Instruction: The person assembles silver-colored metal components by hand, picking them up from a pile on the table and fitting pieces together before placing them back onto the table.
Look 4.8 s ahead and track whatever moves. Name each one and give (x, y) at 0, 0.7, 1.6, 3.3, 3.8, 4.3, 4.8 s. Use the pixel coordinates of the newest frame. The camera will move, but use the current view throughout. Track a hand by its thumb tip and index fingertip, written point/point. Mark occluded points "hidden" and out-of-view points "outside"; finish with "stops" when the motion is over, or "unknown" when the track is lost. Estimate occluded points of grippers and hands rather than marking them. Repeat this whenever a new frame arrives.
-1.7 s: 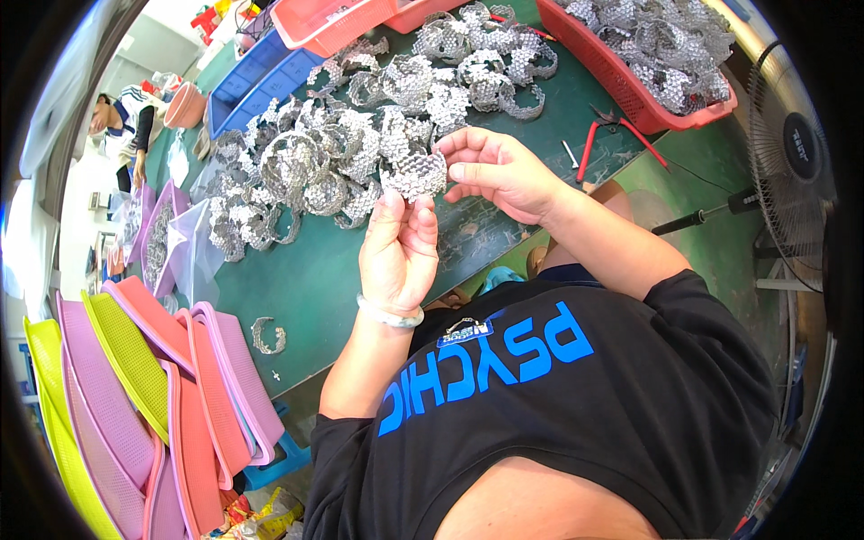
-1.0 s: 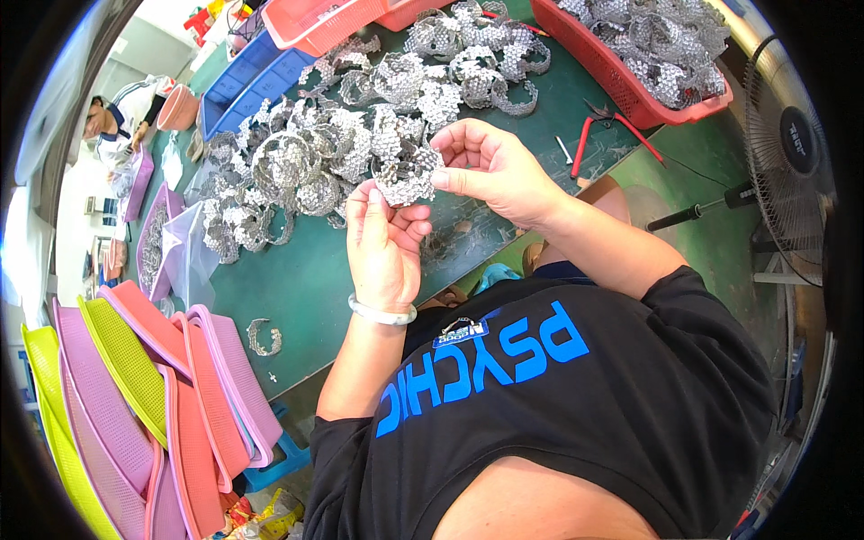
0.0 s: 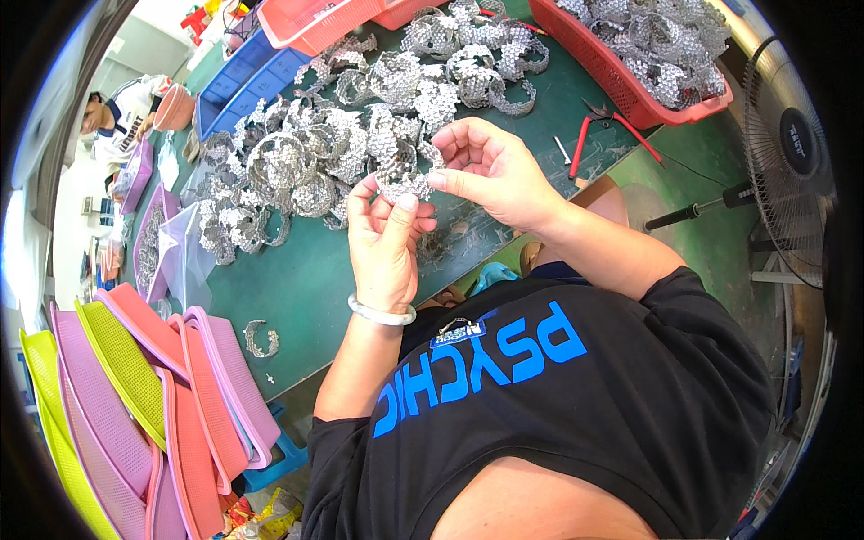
silver honeycomb-pattern bracelet: (408, 175) (410, 168) (393, 194) (390, 191) (394, 190) (394, 193) (402, 198)
left hand: (407, 196)/(382, 176) (406, 198)/(378, 168) (359, 206)/(397, 182) (342, 194)/(399, 192) (346, 189)/(403, 200) (345, 186)/(426, 180) (358, 185)/(416, 213)
right hand: (433, 180)/(435, 150) (446, 184)/(438, 140) (441, 240)/(425, 228) (442, 220)/(428, 205) (440, 192)/(424, 166) stops

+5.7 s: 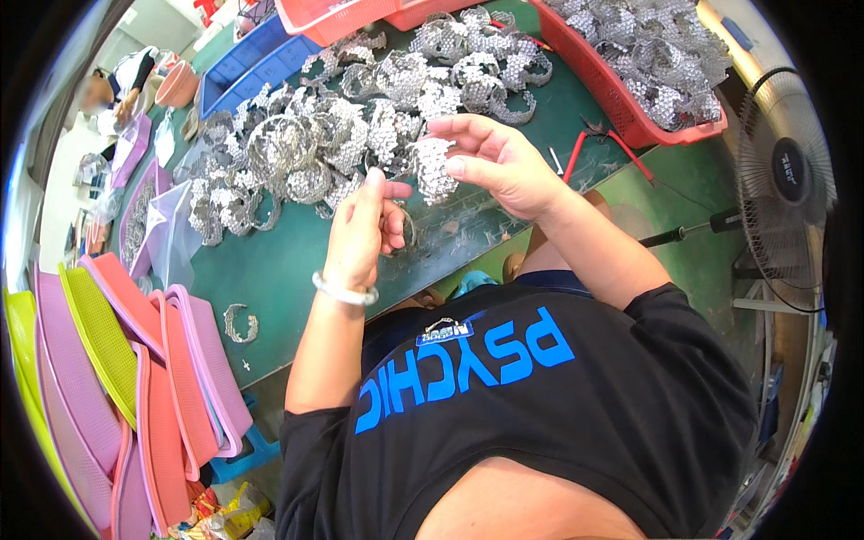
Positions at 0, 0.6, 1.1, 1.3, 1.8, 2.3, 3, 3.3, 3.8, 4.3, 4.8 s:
silver honeycomb-pattern bracelet: (433, 169) (433, 148) (432, 155) (434, 157) (438, 162) (436, 160) (344, 11) (329, 2) (315, 2) stops
silver honeycomb-pattern bracelet: (401, 77) (401, 77) (401, 77) (401, 77) (401, 77) (401, 77) (401, 77) (401, 77) (401, 77) (396, 82) (364, 84)
left hand: (375, 171)/(408, 197) (408, 195)/(434, 191) (418, 197)/(427, 199) (422, 201)/(424, 202) (423, 203)/(419, 206) (426, 199)/(409, 177) (342, 27)/(336, 21) (308, 13)/outside (329, 130)/(332, 107) (362, 205)/(367, 187) (360, 192)/(370, 173)
right hand: (450, 169)/(428, 131) (448, 176)/(449, 110) (447, 188)/(449, 114) (449, 191)/(448, 112) (447, 196)/(449, 110) (446, 195)/(452, 113) (477, 196)/(478, 130) (496, 200)/(492, 147) (445, 106)/(435, 85) (417, 76)/(404, 58) (396, 88)/(379, 66)

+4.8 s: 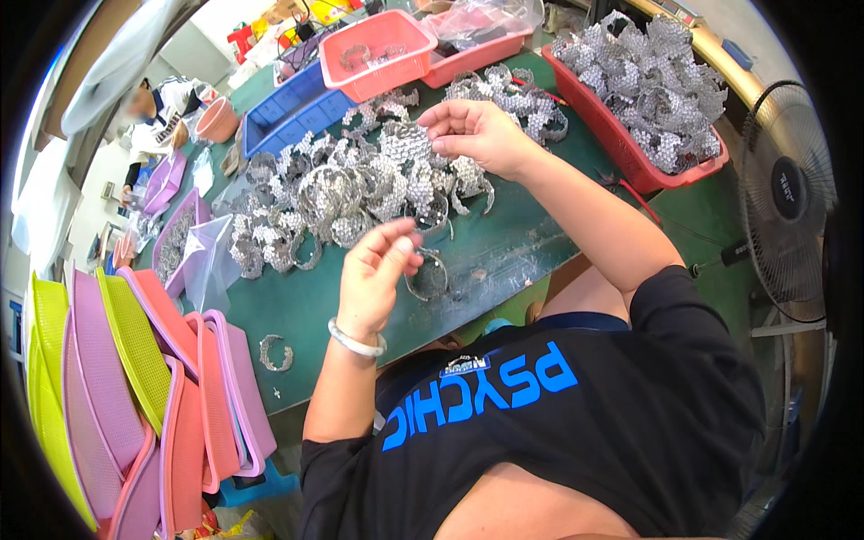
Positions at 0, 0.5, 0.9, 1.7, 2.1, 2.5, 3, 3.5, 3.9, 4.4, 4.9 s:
silver honeycomb-pattern bracelet: (406, 143) (412, 207) (413, 215) (418, 221) (418, 213) (419, 213) (426, 200) (427, 200) (423, 198) (420, 206) (409, 147)
left hand: (403, 241)/(411, 224) (401, 233)/(408, 228) (432, 244)/(429, 230) (399, 237)/(409, 229) (391, 233)/(404, 225) (393, 231)/(408, 226) (397, 228)/(410, 217) (400, 229)/(410, 214) (396, 229)/(407, 212) (399, 230)/(406, 226) (404, 245)/(413, 230)
right hand: (434, 147)/(419, 127) (453, 206)/(426, 161) (443, 236)/(413, 187) (447, 233)/(419, 186) (443, 233)/(428, 171) (444, 232)/(429, 172) (449, 229)/(445, 157) (454, 228)/(450, 164) (449, 225)/(442, 160) (443, 222)/(426, 163) (421, 158)/(417, 115)

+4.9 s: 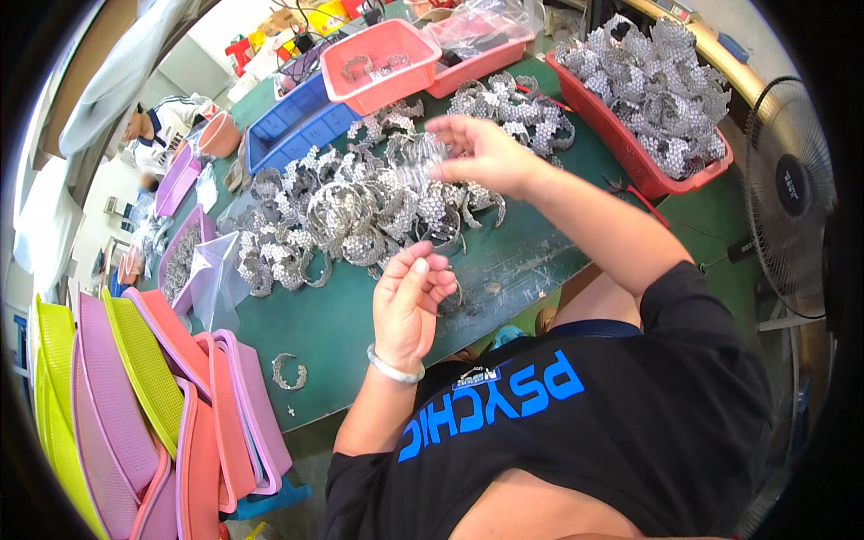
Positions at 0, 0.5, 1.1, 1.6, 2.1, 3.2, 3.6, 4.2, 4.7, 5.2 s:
silver honeycomb-pattern bracelet: (417, 159) (381, 76) (393, 63) stops
silver honeycomb-pattern bracelet: (406, 151) (406, 151) (406, 151) (406, 151) (379, 129) (385, 239) (396, 243) (400, 240) (401, 234) (393, 231)
left hand: (417, 261)/(426, 245) (398, 289)/(406, 274) (407, 289)/(417, 276) (420, 288)/(429, 276) (410, 297)/(419, 286) (348, 249)/(373, 237) (362, 249)/(403, 236) (361, 249)/(398, 239) (361, 251)/(390, 244) (377, 255)/(385, 251)
right hand: (432, 172)/(425, 127) (376, 99)/(372, 75) (464, 160)/(443, 151) (419, 133)/(416, 127) (396, 112)/(399, 106) (424, 255)/(420, 239) (422, 256)/(431, 246) (431, 248)/(438, 238) (430, 241)/(433, 231) (437, 231)/(430, 210)

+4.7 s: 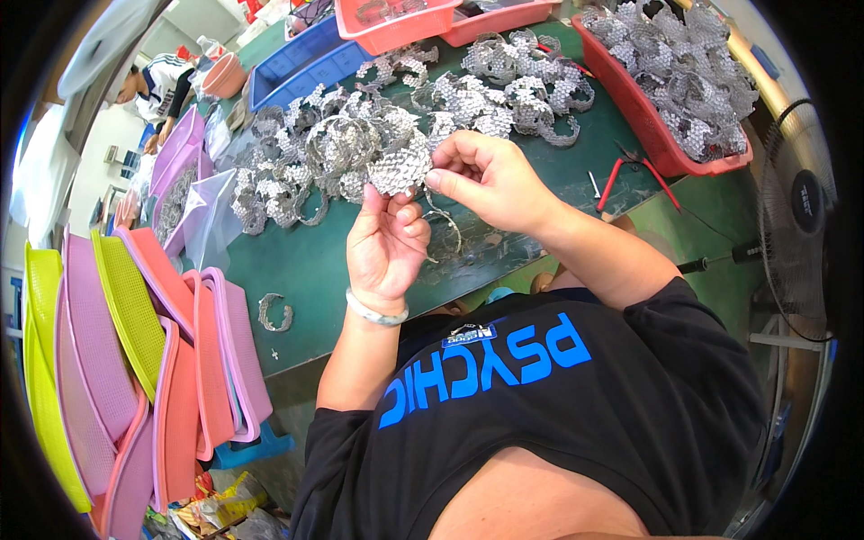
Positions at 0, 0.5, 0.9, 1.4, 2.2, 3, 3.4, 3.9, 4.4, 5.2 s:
left hand: (358, 187)/(389, 182) (374, 192)/(383, 188) (382, 193)/(390, 195) (394, 194)/(397, 194) (386, 193)/(395, 194) (396, 199)/(402, 194) (409, 205)/(410, 192) (408, 206)/(408, 194) (412, 206)/(412, 194) (410, 199)/(415, 199)
right hand: (432, 181)/(435, 171) (440, 172)/(435, 150) (437, 174)/(431, 144) (428, 185)/(422, 148) (434, 180)/(427, 141) (429, 186)/(427, 141) (434, 187)/(431, 139) (436, 193)/(428, 137) stops

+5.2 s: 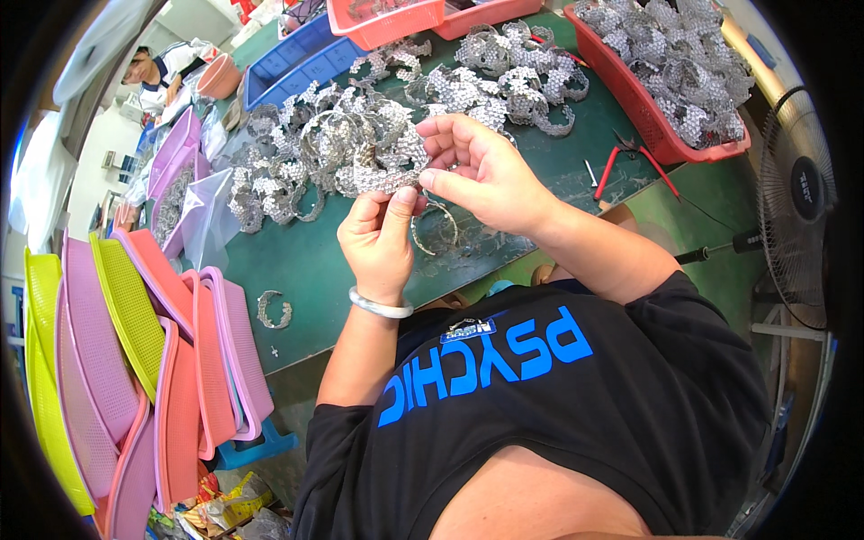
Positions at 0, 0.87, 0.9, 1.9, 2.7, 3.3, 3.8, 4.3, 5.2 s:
silver honeycomb-pattern bracelet: (389, 167) (408, 162) (409, 162) (414, 170) (415, 168) (407, 174) (411, 176) (414, 182) (417, 185)
left hand: (405, 191)/(409, 191) (431, 201)/(416, 186) (430, 202)/(412, 184) (425, 198)/(374, 152) (426, 197)/(362, 151) (434, 198)/(351, 153) (437, 202)/(360, 153) (440, 206)/(361, 163) (427, 196)/(396, 161)
right hand: (427, 178)/(417, 134) (424, 182)/(421, 118) (425, 181)/(421, 116) (444, 205)/(418, 109) (439, 181)/(422, 115) (441, 183)/(427, 124) (433, 204)/(429, 146) (438, 189)/(432, 137) (450, 196)/(425, 140)

